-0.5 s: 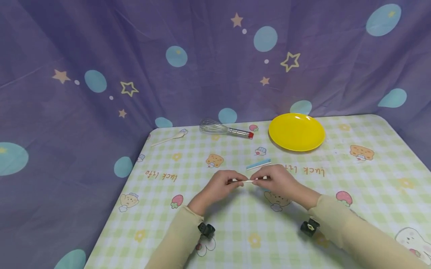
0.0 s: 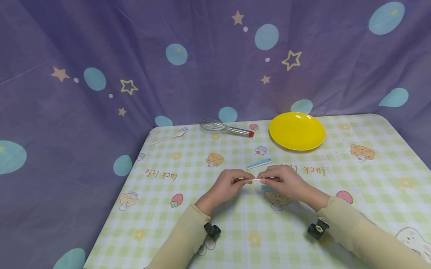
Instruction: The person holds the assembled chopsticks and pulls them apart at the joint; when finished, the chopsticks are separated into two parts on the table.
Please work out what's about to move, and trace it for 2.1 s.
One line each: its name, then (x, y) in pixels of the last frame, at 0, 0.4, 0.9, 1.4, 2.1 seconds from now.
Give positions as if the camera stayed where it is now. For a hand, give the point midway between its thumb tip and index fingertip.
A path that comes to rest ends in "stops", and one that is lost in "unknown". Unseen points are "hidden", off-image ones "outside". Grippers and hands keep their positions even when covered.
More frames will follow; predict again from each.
white chopstick half: (246, 180) (249, 179) (246, 174) (247, 165) (259, 164)
white chopstick half: (265, 179) (269, 179) (278, 177) (278, 172) (273, 181)
left hand: (248, 180) (251, 179) (245, 174) (241, 166) (252, 165)
right hand: (253, 181) (258, 180) (269, 179) (274, 173) (269, 179)

